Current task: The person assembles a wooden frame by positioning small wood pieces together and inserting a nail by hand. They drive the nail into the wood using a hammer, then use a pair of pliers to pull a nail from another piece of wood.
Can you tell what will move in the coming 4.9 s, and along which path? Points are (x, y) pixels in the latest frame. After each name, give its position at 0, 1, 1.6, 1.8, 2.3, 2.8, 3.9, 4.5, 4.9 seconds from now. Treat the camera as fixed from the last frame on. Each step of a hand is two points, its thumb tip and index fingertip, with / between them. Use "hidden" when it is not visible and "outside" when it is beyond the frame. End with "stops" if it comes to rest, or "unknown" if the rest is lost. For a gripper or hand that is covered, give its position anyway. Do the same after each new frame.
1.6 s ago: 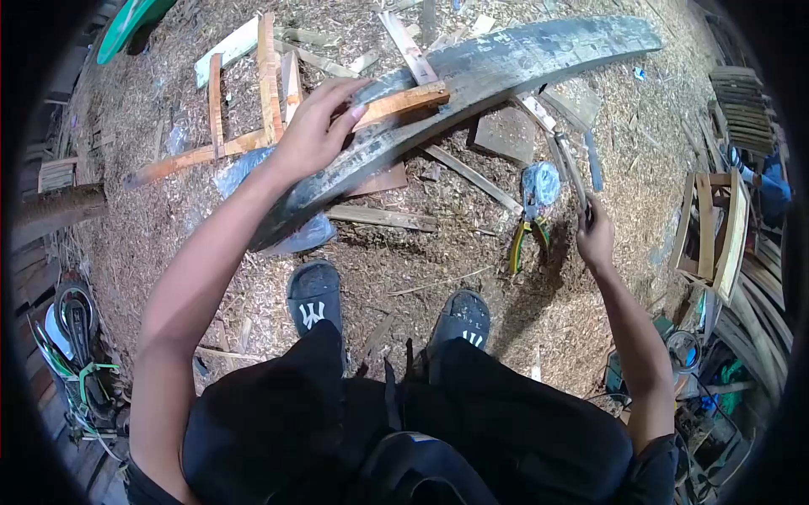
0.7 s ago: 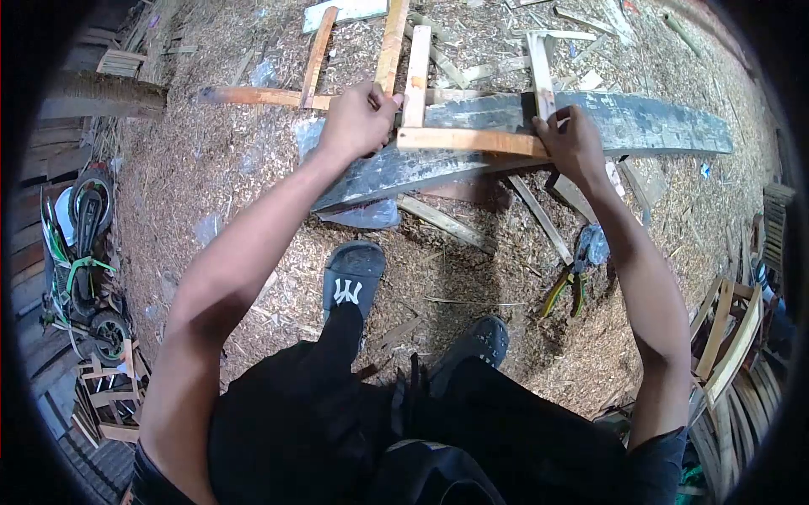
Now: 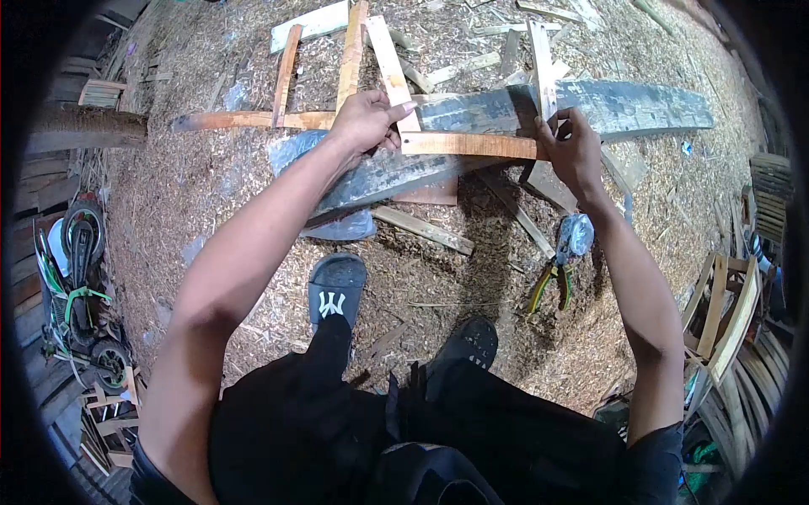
left hand: (411, 104)/(402, 113) (414, 122)/(397, 116) (415, 121)/(394, 113) (412, 119)/(397, 114) (416, 120)/(395, 112) (410, 119)/(396, 103) (406, 115)/(397, 103) (395, 104)/(398, 107) (385, 112)/(396, 102)
right hand: (538, 121)/(557, 125) (527, 120)/(544, 123) (529, 119)/(546, 123) (529, 119)/(546, 123) (532, 115)/(548, 124) (599, 216)/(589, 209) (593, 231)/(592, 226) (593, 235)/(594, 237) (557, 189)/(553, 183)

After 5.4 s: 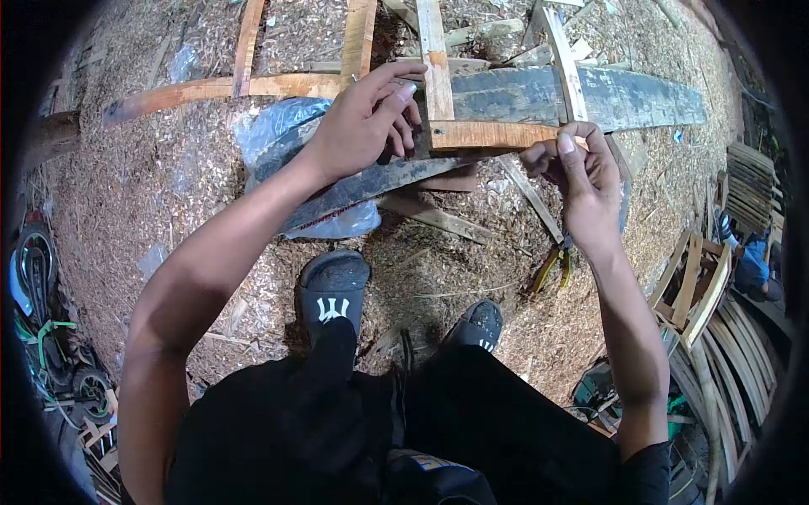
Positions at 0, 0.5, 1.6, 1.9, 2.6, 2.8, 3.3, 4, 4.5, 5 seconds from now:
U-shaped wooden frame with pale legs: (506, 134) (479, 133) (537, 139) (539, 139) (540, 139) (540, 141) (540, 140) (539, 141) (519, 140) (511, 126)
small metal nail: (554, 139) (450, 128) (442, 133) (441, 133) (444, 136) stops
left hand: (412, 89)/(426, 72) (413, 92)/(428, 74) (411, 95)/(428, 75) (417, 110)/(429, 92) (425, 145)/(435, 130) (427, 143)/(436, 130) (432, 141)/(439, 131) (431, 147)/(436, 136) (432, 146)/(438, 137) (418, 137)/(425, 129)
right hand: (565, 135)/(551, 133) (469, 136)/(465, 123) (458, 144)/(453, 128) (460, 144)/(451, 129) (460, 158)/(453, 130) (458, 155)/(451, 133) (460, 155)/(453, 132) (464, 163)/(453, 136) (565, 175)/(576, 148) (607, 273)/(607, 269)

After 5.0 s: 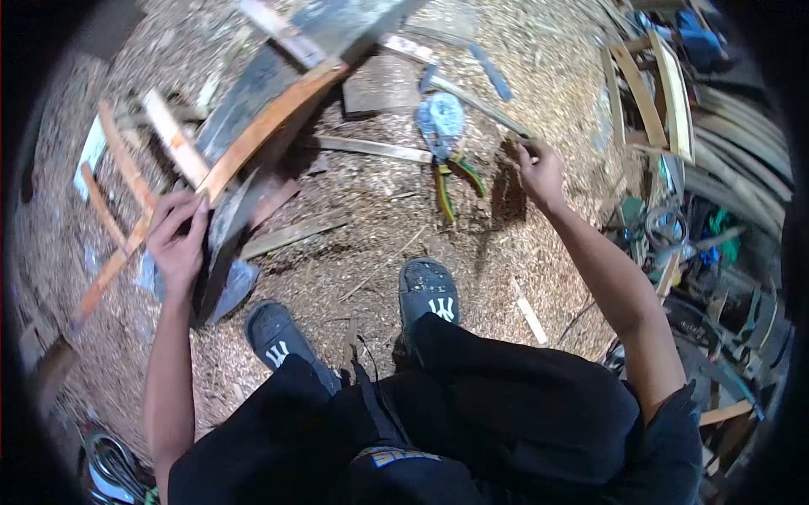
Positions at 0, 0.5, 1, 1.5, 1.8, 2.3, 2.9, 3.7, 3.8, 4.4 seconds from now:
U-shaped wooden frame with pale legs: (263, 124) (264, 125) (252, 136) (239, 143) stops
hammer with wooden handle: (478, 104) (469, 100) (259, 162) (215, 214) (214, 204) (214, 213) (224, 199) (218, 214) (214, 206) (222, 201)
right hand: (520, 147)/(521, 143) (498, 132)/(498, 114) (377, 188)/(357, 164) (325, 207)/(314, 179) (325, 199)/(310, 171) (329, 204)/(310, 173) (330, 198)/(319, 170) (324, 206)/(305, 179) (324, 208)/(303, 181) (330, 207)/(310, 178)

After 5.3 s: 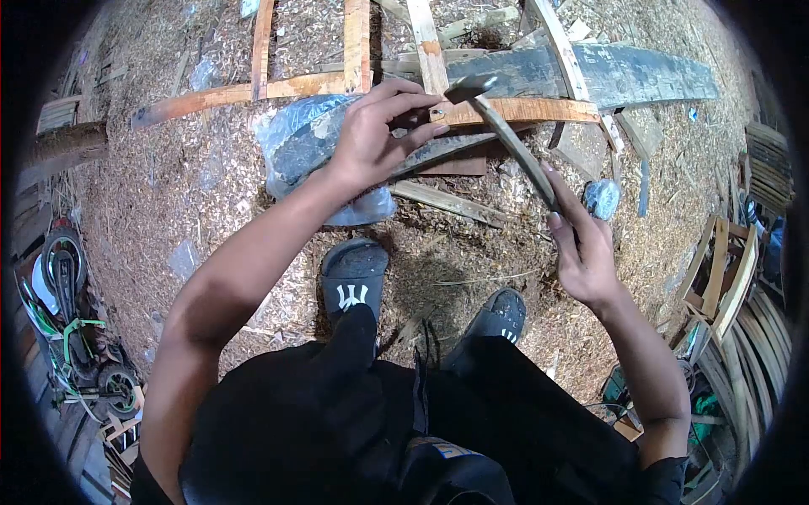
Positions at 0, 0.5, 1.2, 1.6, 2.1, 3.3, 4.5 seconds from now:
hammer with wooden handle: (518, 149) (516, 147) (541, 138) (506, 157) (514, 155) (508, 148) (520, 154)
right hand: (554, 213)/(545, 167) (560, 223)/(547, 182) (570, 212)/(566, 157) (556, 223)/(538, 176) (560, 218)/(547, 172) (562, 215)/(547, 162) (560, 211)/(550, 161)

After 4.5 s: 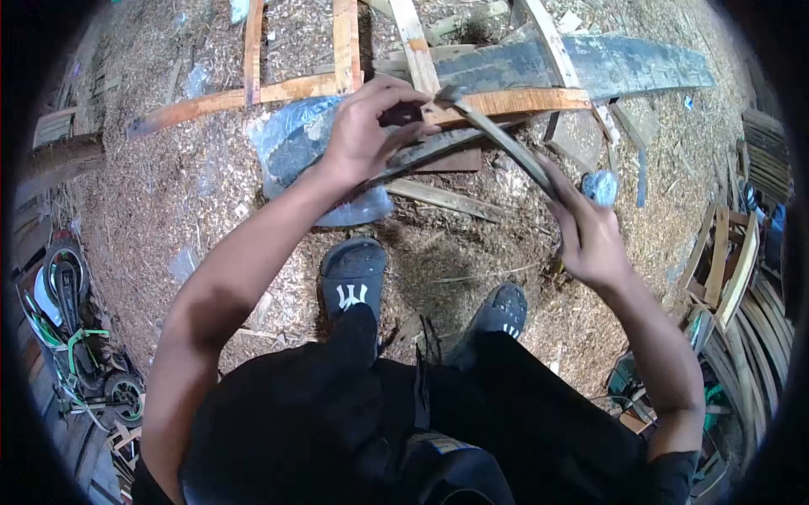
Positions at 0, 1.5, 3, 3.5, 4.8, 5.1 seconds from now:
U-shaped wooden frame with pale legs: (508, 101) (508, 101) (501, 87) (511, 61) (501, 76) (498, 80)
F-shaped orange wooden frame with long rail: (252, 96) (252, 96) (252, 96) (253, 94) (203, 21) (264, 43)
hammer with wooden handle: (511, 146) (613, 257) stops
left hand: (428, 124)/(427, 94) (448, 38)/(424, 6) (300, 37)/(309, 33) (161, 129)/(186, 119) (177, 41)/(207, 15) (262, 48)/(266, 37)
right hand: (555, 203)/(543, 153) (574, 76)/(577, 70) (579, 73)/(597, 65) (591, 65)/(609, 61) (583, 61)/(598, 53) (576, 52)/(592, 43)

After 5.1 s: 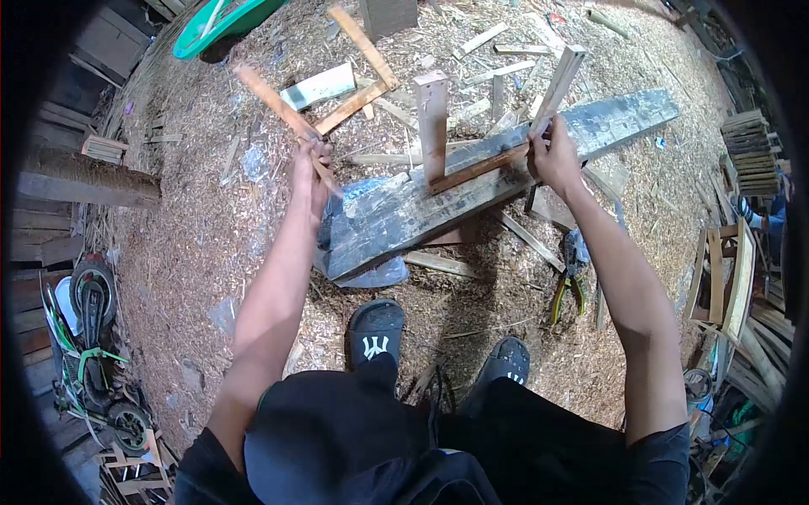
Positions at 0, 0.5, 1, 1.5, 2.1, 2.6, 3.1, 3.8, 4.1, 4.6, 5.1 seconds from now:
U-shaped wooden frame with pale legs: (480, 168) (482, 174) (490, 171) (525, 139) (497, 125) (539, 151) (495, 179) (527, 168) (520, 160) (532, 169) (530, 163)
F-shaped orange wooden frame with long rail: (312, 139) (353, 145) (366, 133) (462, 124) (486, 107) (584, 83) (552, 160) (572, 141) (577, 116) (571, 148) (570, 133)
left hand: (311, 143)/(313, 134) (367, 144)/(332, 139) (383, 133)/(338, 120) (433, 138)/(415, 83) (420, 101)/(456, 78) (506, 91)/(487, 42) (488, 167)/(495, 111) (532, 157)/(518, 113) (537, 136)/(518, 89) (537, 170)/(532, 116) (535, 157)/(532, 104)
right hand: (533, 133)/(546, 122) (525, 126)/(533, 115) (528, 122)/(535, 114) (509, 141)/(507, 134) (537, 156)/(548, 122) (522, 138)/(517, 124) (496, 139)/(491, 141) (497, 150)/(506, 147) (498, 142)/(509, 142) (514, 119)/(497, 120) (506, 143)/(498, 125)

